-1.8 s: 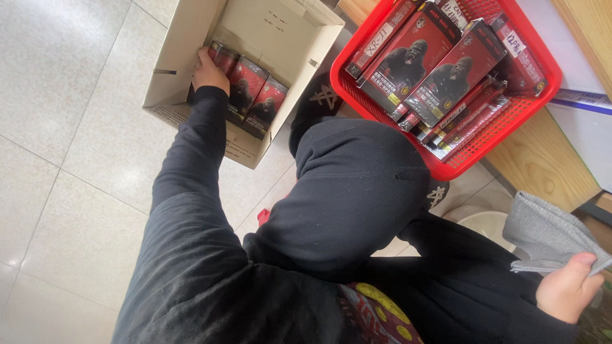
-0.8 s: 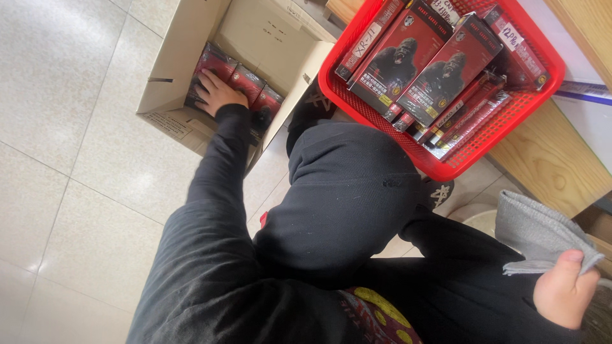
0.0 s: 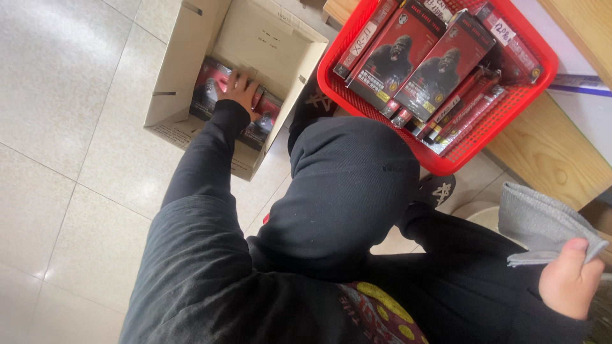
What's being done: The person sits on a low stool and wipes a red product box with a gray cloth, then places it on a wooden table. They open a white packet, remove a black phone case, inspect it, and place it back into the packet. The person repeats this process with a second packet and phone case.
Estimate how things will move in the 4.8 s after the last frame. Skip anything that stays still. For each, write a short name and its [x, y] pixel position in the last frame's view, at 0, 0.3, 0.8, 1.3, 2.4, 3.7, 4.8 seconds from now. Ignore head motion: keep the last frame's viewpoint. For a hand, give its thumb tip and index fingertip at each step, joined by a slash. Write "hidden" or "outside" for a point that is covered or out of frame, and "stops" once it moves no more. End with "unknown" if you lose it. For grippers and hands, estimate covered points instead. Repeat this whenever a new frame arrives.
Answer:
gray cloth: [543, 226] [544, 227] [538, 205] outside outside outside outside
left hand: [260, 119]/[257, 83] [257, 126]/[257, 91] [247, 133]/[239, 96] [255, 168]/[257, 150] outside outside outside
right hand: [584, 239]/[576, 265] [585, 241]/[578, 258] [581, 211]/[560, 245] outside outside outside outside

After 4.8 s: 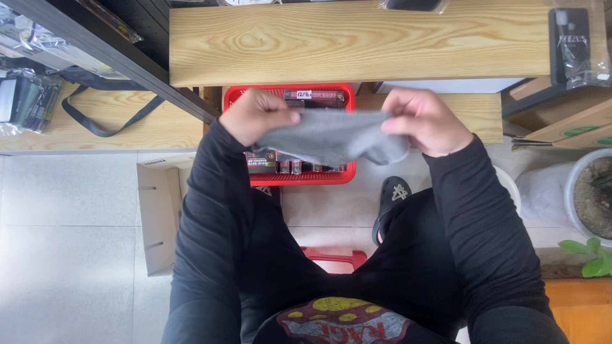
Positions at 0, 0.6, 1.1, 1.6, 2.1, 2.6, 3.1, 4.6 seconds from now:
gray cloth: [335, 136] [351, 108] [338, 81] [330, 103] [334, 107] [332, 99] [332, 100] [352, 110]
left hand: [298, 112]/[292, 122] [310, 103]/[315, 96] [286, 68]/[304, 73] [272, 73]/[284, 77] [265, 64]/[267, 79] [271, 78]/[269, 64] [268, 91]/[267, 68] [322, 103]/[316, 98]
right hand: [383, 125]/[384, 121] [411, 70]/[416, 78] [380, 78]/[356, 81] [395, 70]/[381, 74] [404, 71]/[402, 65] [405, 77]/[398, 70] [393, 106]/[390, 80] [377, 101]/[376, 99]

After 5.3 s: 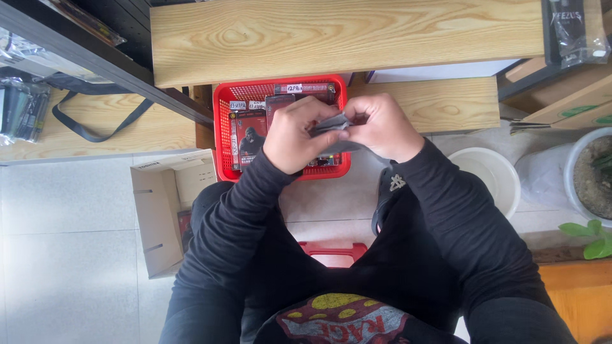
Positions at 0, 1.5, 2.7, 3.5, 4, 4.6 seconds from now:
gray cloth: [335, 129] [301, 81] [326, 96] [323, 107] [329, 107] [335, 99]
left hand: [346, 132]/[340, 117] [212, 57]/[212, 57] [287, 86]/[290, 89] [327, 110]/[321, 105] [327, 112]/[324, 106] [333, 117]/[328, 109]
right hand: [337, 134]/[344, 126] [383, 74]/[389, 68] [360, 81]/[365, 80] [333, 111]/[334, 103] [330, 112]/[334, 104] [337, 113]/[339, 108]

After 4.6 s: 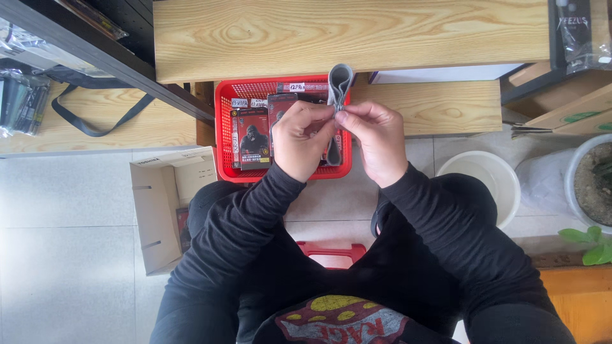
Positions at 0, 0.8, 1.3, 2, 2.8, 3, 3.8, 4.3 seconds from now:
gray cloth: [338, 100] [314, 117] [322, 115] [312, 125] [327, 142] [317, 114] [324, 118] [318, 115]
left hand: [337, 118]/[332, 110] [300, 115]/[300, 106] [285, 109]/[291, 95] [301, 103]/[295, 102] [320, 120]/[318, 116] [295, 105]/[290, 101] [290, 93]/[290, 96] [281, 72]/[286, 82]
right hand: [340, 114]/[343, 110] [336, 122]/[346, 111] [355, 106]/[361, 92] [337, 131]/[334, 123] [344, 144]/[340, 131] [352, 131]/[349, 122] [374, 87]/[372, 91] [368, 76]/[327, 70]

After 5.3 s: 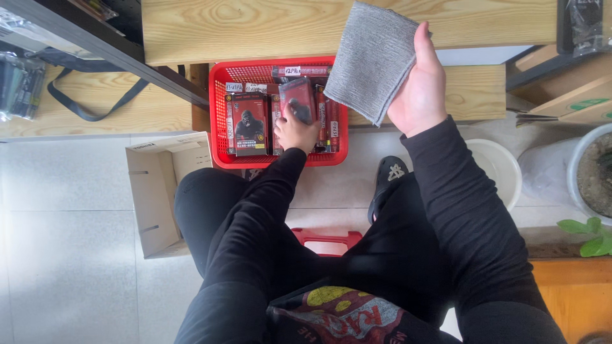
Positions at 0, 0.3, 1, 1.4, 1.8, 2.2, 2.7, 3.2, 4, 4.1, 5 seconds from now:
gray cloth: [371, 62] [396, 50] [282, 119] [309, 80] [356, 79] [274, 158] [298, 108] [315, 89] [293, 92] [302, 88] [291, 118]
red and black screen protector box: [298, 105] [323, 114] [263, 66] [299, 119] [294, 133] [256, 108] [294, 147] [267, 118] [295, 152] [300, 155] [275, 139]
left hand: [320, 123]/[287, 105] [323, 132]/[317, 106] [232, 66]/[289, 56] [290, 105]/[304, 75] [281, 131]/[290, 54] [224, 89]/[254, 63] [299, 119]/[293, 85] [230, 79]/[259, 57] [282, 109]/[301, 82] [294, 116]/[315, 90] [256, 96]/[290, 84]
right hand: [426, 21]/[378, 19] [447, 22]/[413, 4] [271, 183]/[253, 140] [300, 138]/[292, 81] [395, 48]/[370, 47] [289, 223]/[255, 179] [294, 159]/[284, 106] [339, 110]/[305, 75] [295, 137]/[290, 83] [314, 112]/[308, 55] [281, 167]/[266, 125]

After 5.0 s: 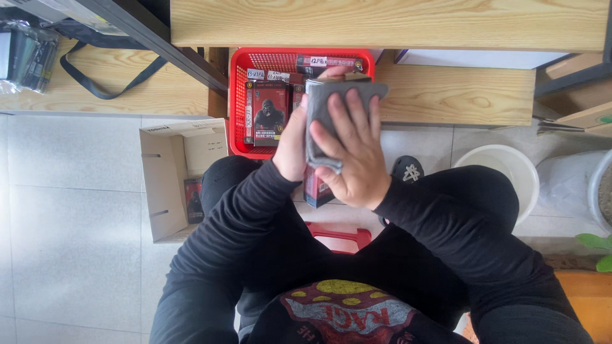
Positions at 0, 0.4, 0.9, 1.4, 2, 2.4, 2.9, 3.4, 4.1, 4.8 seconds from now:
gray cloth: [337, 119] [362, 99] [334, 136] [316, 131] [323, 152] [334, 105] [317, 162] [343, 92] [301, 170] [372, 88]
red and black screen protector box: [327, 143] [347, 165] [290, 119] [318, 150] [303, 117] [327, 154] [300, 114] [332, 160] [288, 121] [346, 156]
left hand: [305, 94]/[340, 82] [345, 123]/[366, 105] [249, 68]/[302, 75] [296, 91]/[307, 81] [276, 67]/[282, 68] [318, 98]/[322, 80] [271, 64]/[284, 71] [323, 101]/[334, 98] [238, 75]/[311, 68] [334, 114]/[354, 121]
right hand: [319, 170]/[310, 125] [379, 109]/[365, 55] [362, 189]/[334, 146] [331, 179]/[307, 139] [341, 218]/[307, 168] [343, 152]/[321, 110] [334, 228]/[304, 184] [352, 124]/[331, 89] [308, 229]/[284, 184] [411, 86]/[335, 87]

